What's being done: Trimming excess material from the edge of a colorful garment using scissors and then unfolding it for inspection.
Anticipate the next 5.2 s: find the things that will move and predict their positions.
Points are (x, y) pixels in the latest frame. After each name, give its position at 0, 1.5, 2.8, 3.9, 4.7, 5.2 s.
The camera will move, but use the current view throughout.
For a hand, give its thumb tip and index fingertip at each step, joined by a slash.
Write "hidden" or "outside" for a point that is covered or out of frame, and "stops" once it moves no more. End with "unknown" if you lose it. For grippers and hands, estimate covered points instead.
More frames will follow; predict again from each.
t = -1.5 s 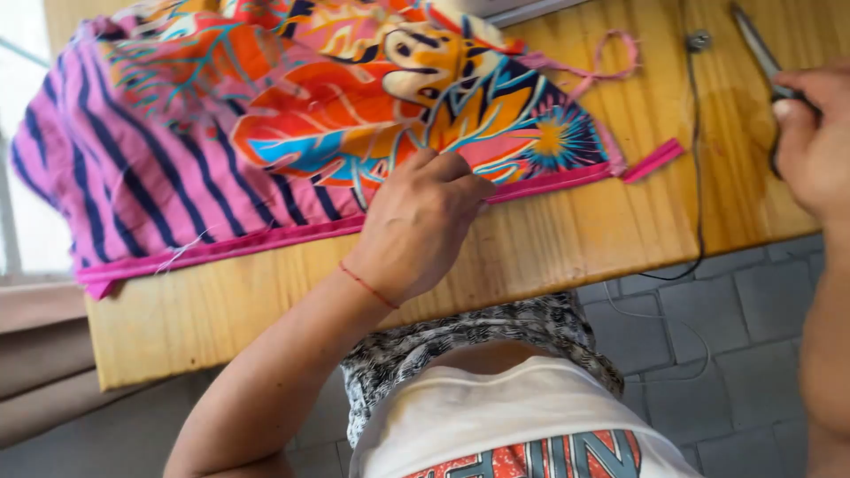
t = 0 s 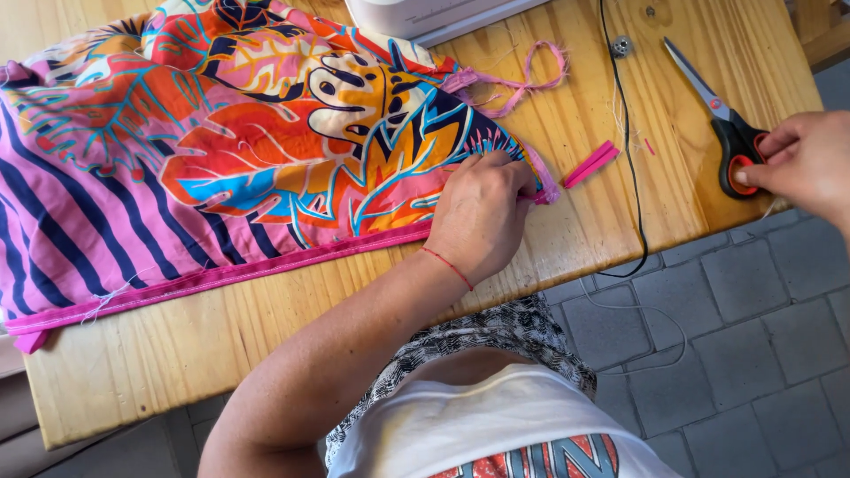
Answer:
black and red handled scissors: (724, 117) (611, 160) (597, 186) (593, 196) stops
colorful leaf-print and striped garment: (239, 153) (236, 161) (239, 165) (248, 165) (251, 168) (220, 167)
left hand: (520, 200)/(524, 203) (486, 205)/(498, 208) (475, 210)/(484, 208) (476, 218)/(470, 218) (435, 223)/(440, 225) (471, 225)/(458, 207)
right hand: (736, 175)/(762, 153) (688, 140)/(650, 106) (661, 183)/(663, 155) (647, 204)/(656, 169) (636, 220)/(654, 178) (623, 240)/(639, 202)

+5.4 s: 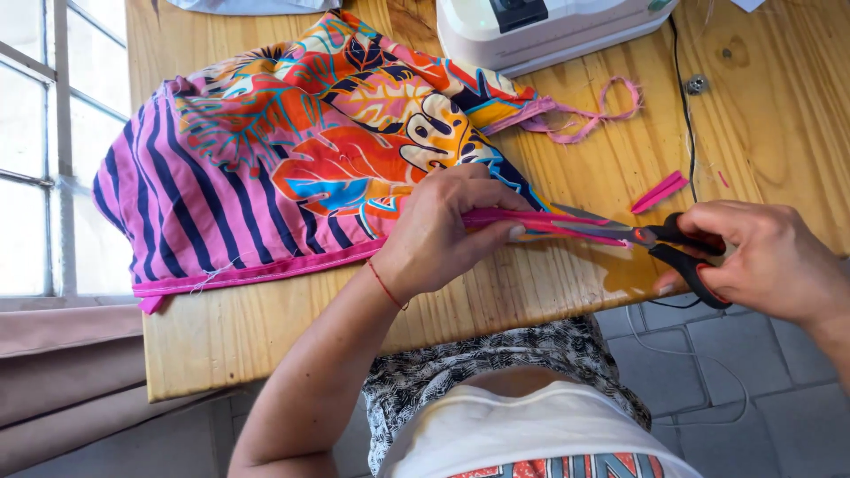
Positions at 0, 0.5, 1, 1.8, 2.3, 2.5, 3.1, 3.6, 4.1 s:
black and red handled scissors: (643, 236) (621, 237) (611, 240) stops
left hand: (522, 227)/(532, 213) (504, 204)/(515, 198) (523, 222)/(520, 212) (515, 225)/(517, 210) (518, 227)/(515, 217) (519, 223)/(517, 212) (519, 235)/(518, 218) (512, 230)/(509, 227) (512, 236)/(512, 224)
right hand: (660, 286)/(681, 249) (634, 289)/(653, 259) (624, 291)/(651, 258) (625, 294)/(656, 259) (627, 302)/(659, 246) (625, 301)/(660, 254) (626, 290)/(669, 253) (623, 294)/(660, 246) (622, 281)/(664, 244)

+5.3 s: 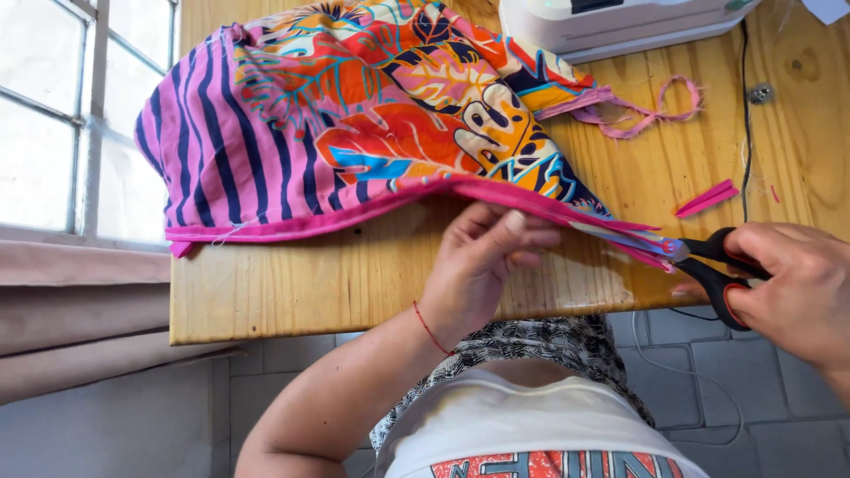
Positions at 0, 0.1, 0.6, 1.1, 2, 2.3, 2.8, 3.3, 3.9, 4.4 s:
black and red handled scissors: (672, 248) (669, 246) (664, 251) (656, 248) (658, 243) (660, 242) (647, 239) (647, 235) (640, 230) (630, 231)
left hand: (521, 222)/(530, 212) (548, 229)/(560, 210) (557, 232)/(569, 223) (556, 238)/(572, 224) (533, 223)/(554, 222) (541, 233)/(558, 215) (543, 234)/(557, 209) (541, 234)/(557, 212) stops
right hand: (676, 282)/(736, 265) (674, 278)/(734, 261) (687, 276)/(726, 254) (662, 278)/(723, 255) (707, 254)/(720, 245) (674, 260)/(716, 231) (655, 284)/(711, 240) (669, 253)/(714, 238) (668, 241)/(700, 232) (638, 257)/(689, 230)

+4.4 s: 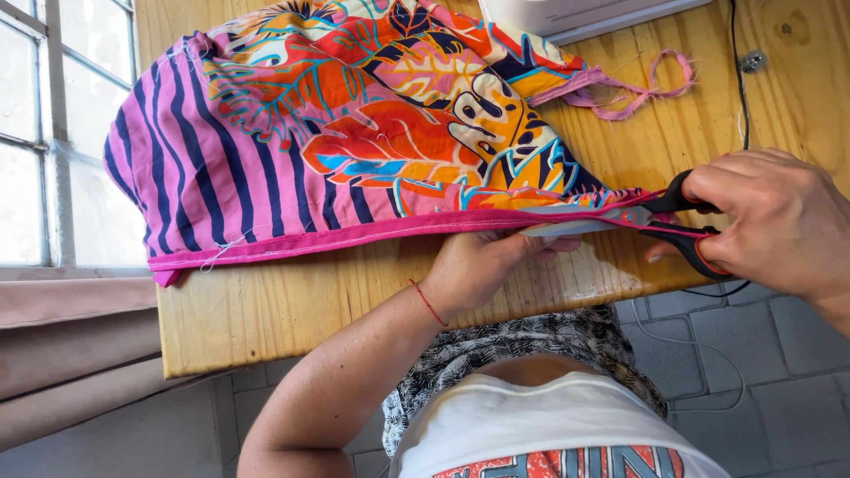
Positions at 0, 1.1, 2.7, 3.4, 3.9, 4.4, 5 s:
black and red handled scissors: (634, 216) (630, 222) (668, 234) (639, 227) (643, 224) (634, 225) (675, 225)
colorful leaf-print and striped garment: (356, 138) (353, 142) (363, 146) (360, 146) (358, 144) (356, 145) (373, 150)
left hand: (546, 233)/(561, 208) (541, 243)/(563, 211) (520, 259)/(539, 234) (537, 247)/(546, 222) (535, 243)/(550, 208) (536, 249)/(558, 212) (534, 260)/(584, 244)
right hand: (643, 243)/(694, 211) (712, 215)/(720, 204) (690, 213)/(766, 204) (714, 228)/(721, 208) (725, 228)/(726, 215) (724, 224)/(724, 214) (743, 198)/(773, 212)

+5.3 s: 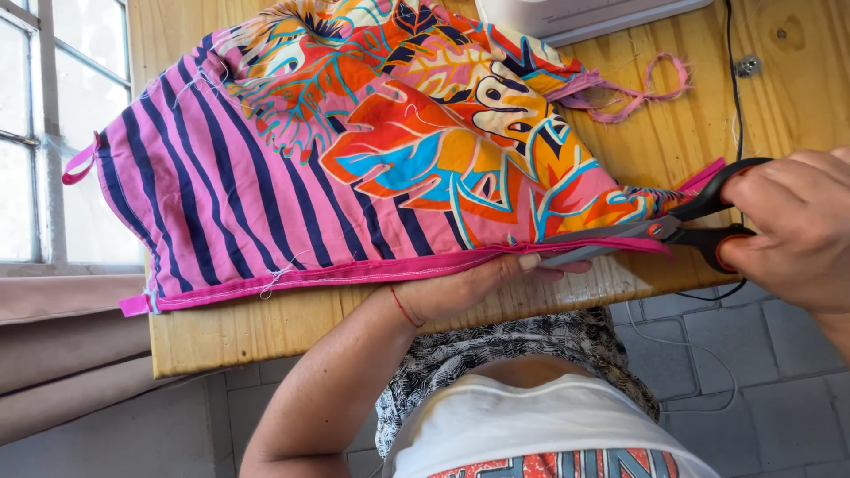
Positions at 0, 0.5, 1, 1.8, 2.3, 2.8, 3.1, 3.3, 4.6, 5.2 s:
black and red handled scissors: (660, 228) (646, 231) (634, 225) (643, 193) (626, 197) (625, 199) (621, 198) (619, 199) (617, 207) (609, 205)
left hand: (537, 256)/(580, 227) (528, 250)/(546, 205) (532, 245)/(554, 206) (514, 220)/(543, 199) (510, 224)/(537, 194) (502, 222)/(529, 182) (508, 224)/(534, 191) (505, 227)/(534, 200) (505, 234)/(521, 193) (502, 231)/(527, 198)
right hand: (734, 224)/(740, 205) (727, 228)/(727, 214) (718, 224)/(719, 209) (713, 206)/(712, 182) (667, 187)/(697, 177) (676, 183)/(707, 188) (659, 176)/(696, 176) (655, 181)/(693, 179) (632, 214)/(677, 192) (616, 216)/(681, 189)

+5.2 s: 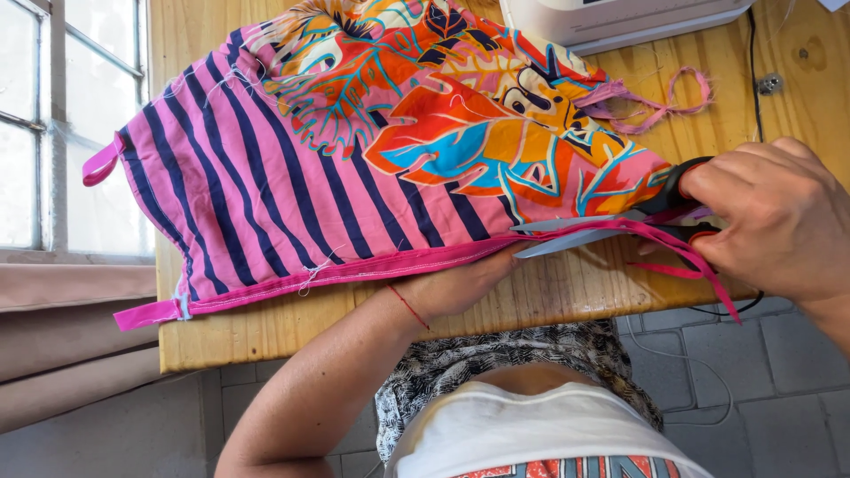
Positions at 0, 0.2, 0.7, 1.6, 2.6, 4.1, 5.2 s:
black and red handled scissors: (630, 218) (626, 217) (649, 216) (633, 216) (610, 221) (618, 218) (603, 219)
colorful leaf-print and striped garment: (390, 149) (390, 149) (396, 148) (397, 151) (397, 155) (406, 158) (407, 158)
left hand: (523, 239)/(548, 207) (521, 240)/(547, 211) (526, 248)/(559, 231) (516, 244)/(538, 210) (517, 250)/(539, 216) (498, 251)/(511, 218) (504, 248)/(523, 209)
right hand: (636, 229)/(704, 205) (648, 228)/(701, 204) (730, 220)/(727, 201) (711, 215)/(710, 198) (695, 217)/(695, 198) (702, 214)/(704, 201) (685, 215)/(681, 196)

